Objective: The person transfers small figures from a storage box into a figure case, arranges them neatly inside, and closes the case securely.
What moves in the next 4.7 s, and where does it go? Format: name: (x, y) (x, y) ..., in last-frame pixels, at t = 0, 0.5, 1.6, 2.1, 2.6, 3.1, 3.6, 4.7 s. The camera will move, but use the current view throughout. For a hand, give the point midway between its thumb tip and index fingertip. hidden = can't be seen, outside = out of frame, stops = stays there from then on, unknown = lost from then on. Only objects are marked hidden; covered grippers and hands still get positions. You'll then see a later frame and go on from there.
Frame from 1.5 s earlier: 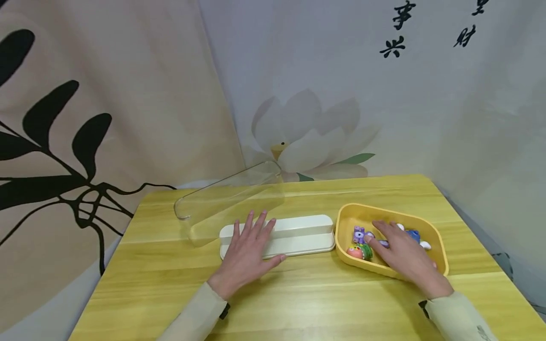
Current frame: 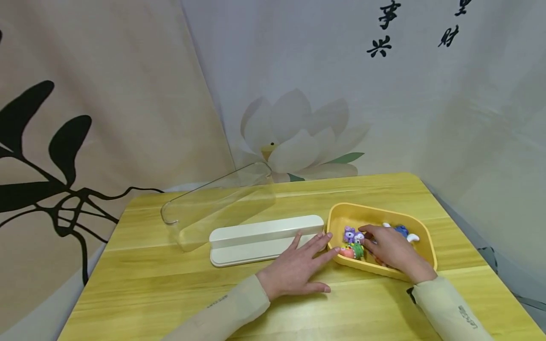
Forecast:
purple rabbit figure: (357, 237) (358, 231) (347, 222) (322, 222) (282, 231) (245, 241) (229, 246) (225, 246)
right hand: (354, 235) (359, 227) (348, 212) (321, 212) (278, 221) (237, 234) (217, 238) (216, 235)

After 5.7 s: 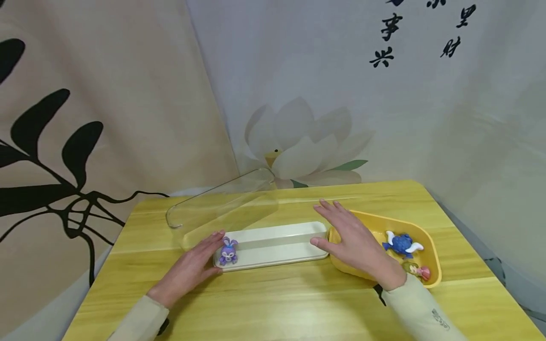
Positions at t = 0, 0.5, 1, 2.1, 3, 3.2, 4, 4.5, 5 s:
pink-hatted green figure: (350, 258) (350, 258) (350, 258) (353, 255) (360, 246) (360, 244) (347, 238) (316, 239) (283, 241)
right hand: (307, 222) (338, 232) (339, 242) (341, 251) (345, 245) (350, 244) (338, 237) (309, 234) (273, 239)

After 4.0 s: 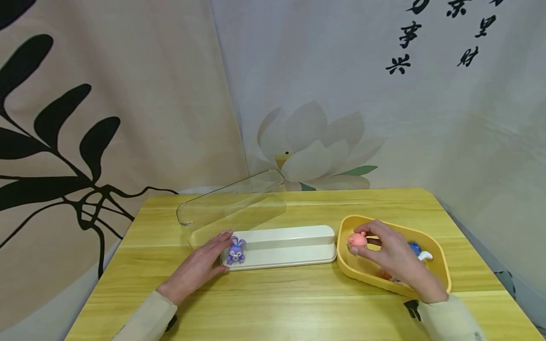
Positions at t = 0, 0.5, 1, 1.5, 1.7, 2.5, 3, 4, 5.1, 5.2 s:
pink-hatted green figure: (357, 242) (326, 242) (293, 243) (267, 246) (260, 248) (252, 250) stops
right hand: (347, 242) (318, 237) (282, 241) (256, 244) (249, 247) (243, 252) (246, 251) (302, 238) (390, 242) (390, 244)

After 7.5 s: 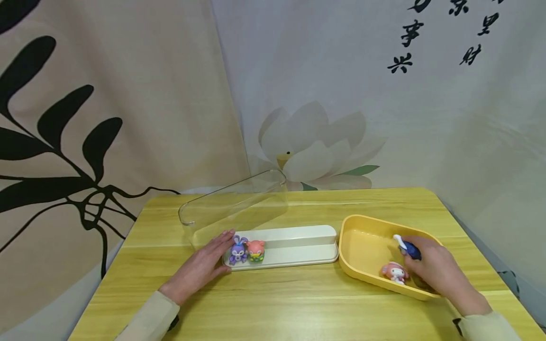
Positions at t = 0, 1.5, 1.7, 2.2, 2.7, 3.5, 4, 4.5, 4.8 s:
blue Stitch figure: (410, 249) (349, 229) (335, 229) (301, 236) (288, 242) (283, 250) stops
right hand: (397, 248) (342, 227) (329, 227) (295, 235) (279, 241) (273, 248) stops

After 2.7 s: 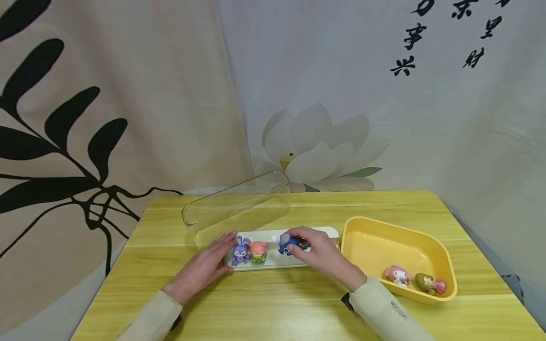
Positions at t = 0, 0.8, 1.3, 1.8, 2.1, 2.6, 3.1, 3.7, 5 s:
blue Stitch figure: (290, 243) (285, 251) stops
right hand: (281, 242) (275, 249) (274, 251) (274, 249) (274, 248) (273, 246) (283, 239) (320, 237) (387, 249)

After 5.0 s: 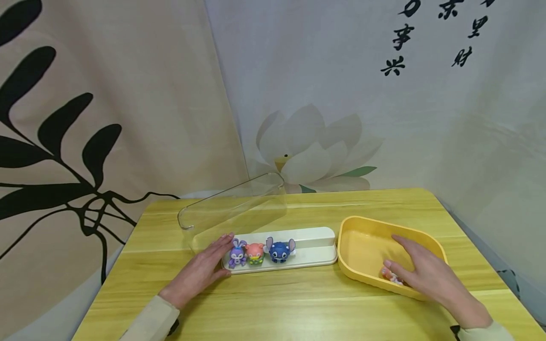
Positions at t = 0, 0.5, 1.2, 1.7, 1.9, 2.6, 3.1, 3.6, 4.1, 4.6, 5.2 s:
pink My Melody figure: (392, 275) (392, 275) (392, 275) (392, 272) (392, 271) (390, 260) (377, 252) (357, 247) (336, 244) (320, 245) (308, 247)
right hand: (382, 248) (385, 256) (383, 263) (380, 269) (380, 269) (380, 255) (369, 250) (350, 246) (330, 243) (312, 242) (300, 246)

